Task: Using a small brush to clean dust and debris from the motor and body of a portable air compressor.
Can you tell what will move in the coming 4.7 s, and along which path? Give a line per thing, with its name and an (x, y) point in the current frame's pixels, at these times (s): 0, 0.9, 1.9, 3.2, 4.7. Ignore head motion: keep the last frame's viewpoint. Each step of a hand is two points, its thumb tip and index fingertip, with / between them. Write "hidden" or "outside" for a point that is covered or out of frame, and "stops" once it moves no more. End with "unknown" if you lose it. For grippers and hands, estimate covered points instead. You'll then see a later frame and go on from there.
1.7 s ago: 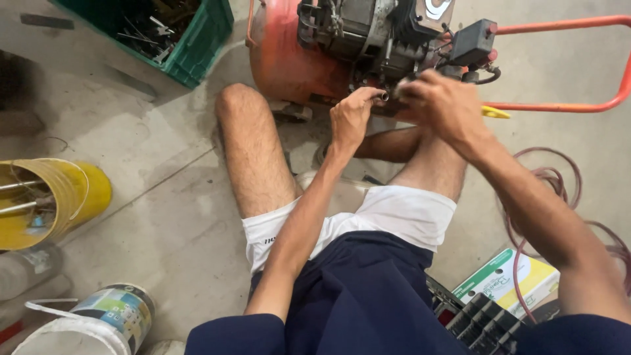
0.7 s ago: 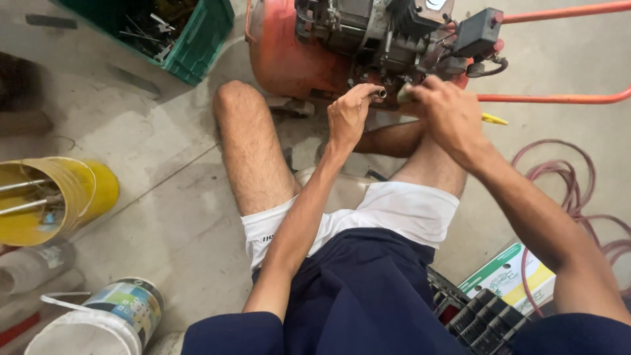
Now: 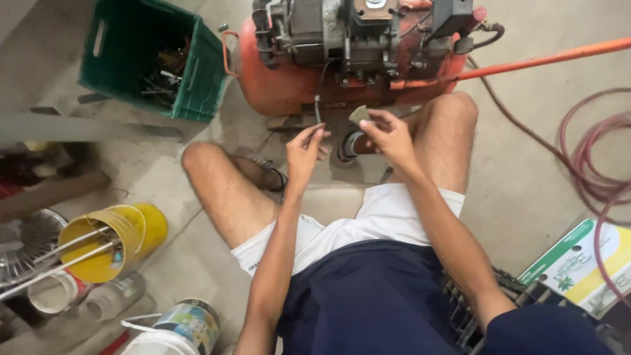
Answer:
small paintbrush with yellow handle: (380, 123) (391, 118) (375, 130) (351, 114) (349, 134)
small metal socket fitting: (321, 132) (316, 142) (308, 144) (307, 153) (323, 109)
left hand: (320, 133)/(322, 124) (318, 144)/(319, 137) (314, 144)/(309, 135) (316, 149)/(309, 150) (326, 110)/(323, 105)
right hand: (363, 125)/(369, 113) (375, 118)/(382, 108) (365, 133)/(371, 116) (331, 140)/(331, 131) (331, 127)/(328, 114)

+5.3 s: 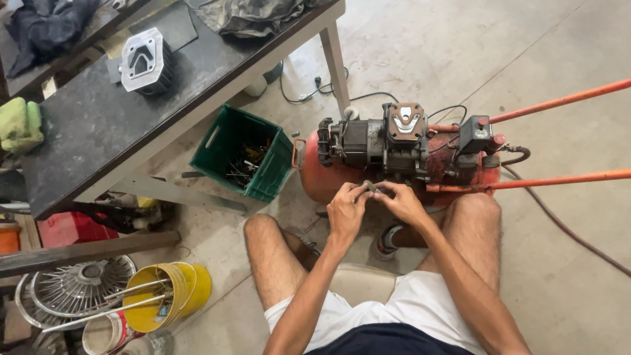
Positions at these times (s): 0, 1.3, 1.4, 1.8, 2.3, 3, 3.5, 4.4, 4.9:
small paintbrush with yellow handle: (383, 195) (368, 224) (376, 204) (377, 203) (373, 204) (380, 231) (403, 232) (414, 217) (424, 216)
small metal socket fitting: (365, 190) (370, 187) (372, 189) (369, 187) (367, 190) (355, 211) (360, 201) (363, 210) (360, 204)
left hand: (371, 193)/(368, 188) (377, 187)/(373, 184) (379, 189)/(374, 184) (376, 187)/(372, 183) (372, 189)/(368, 186) (364, 212)/(358, 208) (367, 201)/(362, 196) (371, 210)/(366, 204) (365, 204)/(361, 198)
right hand: (375, 198)/(373, 188) (365, 202)/(366, 198) (363, 198)/(363, 194) (363, 199)/(368, 201) (363, 200)/(369, 200) (373, 207)/(373, 213) (390, 208)/(394, 213) (414, 193)/(411, 198) (416, 197)/(419, 203)

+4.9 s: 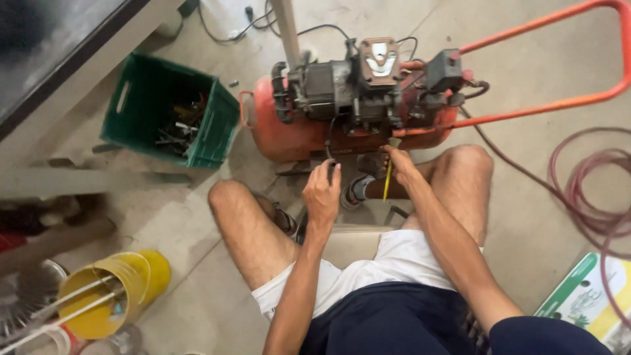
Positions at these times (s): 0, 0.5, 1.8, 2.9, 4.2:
small paintbrush with yellow handle: (390, 166) (400, 161) (409, 150) outside outside
small metal socket fitting: (332, 168) (317, 162) (316, 188) (315, 184) (325, 185)
left hand: (338, 166)/(333, 161) (322, 161)/(317, 155) (324, 187)/(319, 180) (319, 186)/(315, 177) (334, 189)/(328, 173)
right hand: (381, 147)/(384, 153) (399, 130)/(400, 138) (406, 132)/(420, 133) outside (502, 245)/(511, 216)

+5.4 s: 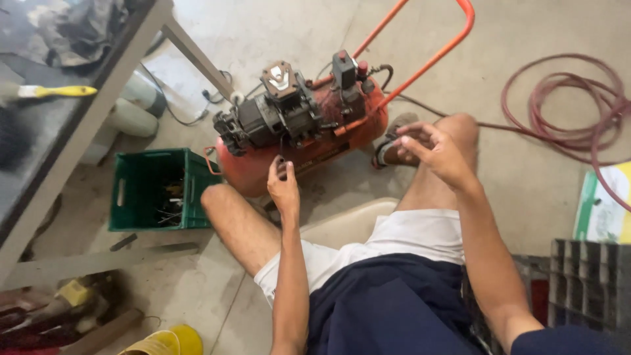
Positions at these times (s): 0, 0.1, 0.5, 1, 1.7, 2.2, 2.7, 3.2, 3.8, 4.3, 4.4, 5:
small metal socket fitting: (282, 166) (282, 166) (271, 171) (279, 165) (282, 161) (284, 154) (279, 154) (278, 152) (276, 119) (275, 127) (277, 127) (281, 128)
left hand: (290, 165)/(279, 157) (289, 164)/(282, 158) (275, 167)/(271, 165) (283, 162)/(279, 158) (289, 158)/(283, 154) (291, 153)/(286, 149) (282, 153)/(280, 150) (283, 151)/(280, 148) (280, 116)/(276, 115) (277, 125)/(275, 125) (279, 124)/(275, 124) (283, 127)/(281, 126)
right hand: (405, 141)/(400, 130) (401, 135)/(396, 128) (355, 118)/(354, 120) (339, 124)/(345, 131) (340, 121)/(345, 126) (335, 127)/(337, 130) (336, 118)/(336, 120) (330, 121)/(334, 124) (334, 130)/(337, 134) stops

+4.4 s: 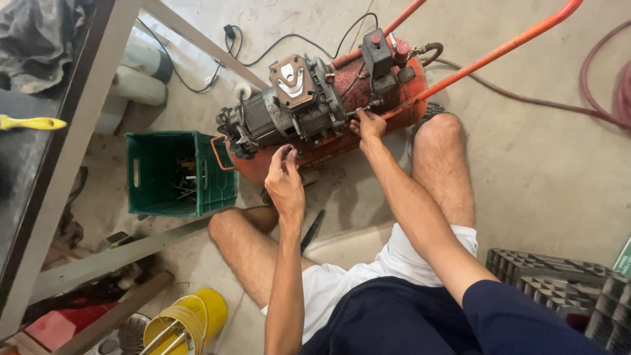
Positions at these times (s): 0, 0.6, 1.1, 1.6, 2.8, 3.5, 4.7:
left hand: (292, 151)/(288, 147) (297, 155)/(295, 150) (299, 153)/(298, 148) (300, 159)/(301, 155) (296, 153)/(300, 150) stops
right hand: (359, 110)/(364, 113) (362, 109)/(366, 112) (352, 111)/(364, 109) (359, 105)/(373, 106) (368, 102)/(381, 106) (367, 103)/(381, 107) (365, 101)/(367, 109)

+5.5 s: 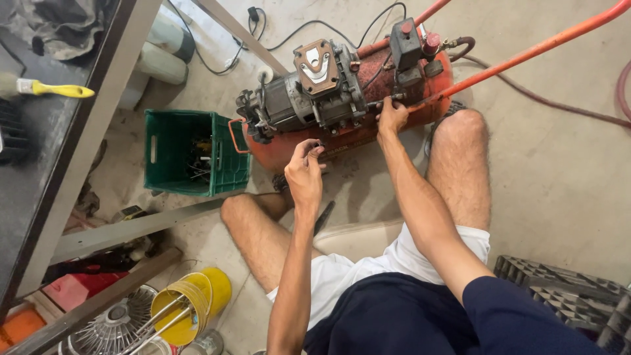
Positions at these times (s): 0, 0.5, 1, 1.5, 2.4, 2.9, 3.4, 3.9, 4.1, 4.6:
small metal socket fitting: (317, 147) (318, 148) (316, 149) (316, 149) (314, 149) (316, 146) (304, 138) (310, 135) (317, 146) (322, 157)
left hand: (314, 147)/(319, 143) (316, 147)/(319, 145) (314, 150)/(319, 146) (313, 149)/(319, 146) (313, 149)/(318, 146) (318, 147)/(319, 141) (303, 138)/(308, 134) (308, 133)/(320, 134) (314, 145)/(323, 143) (324, 157)/(328, 151)
right hand: (387, 98)/(385, 103) (381, 96)/(384, 106) (388, 97)/(390, 103) (387, 97)/(391, 104) (396, 101)/(404, 103) (393, 108)/(391, 98) (399, 96)/(395, 93) (404, 91)/(396, 87) (405, 89)/(397, 85) (409, 87)/(404, 82)

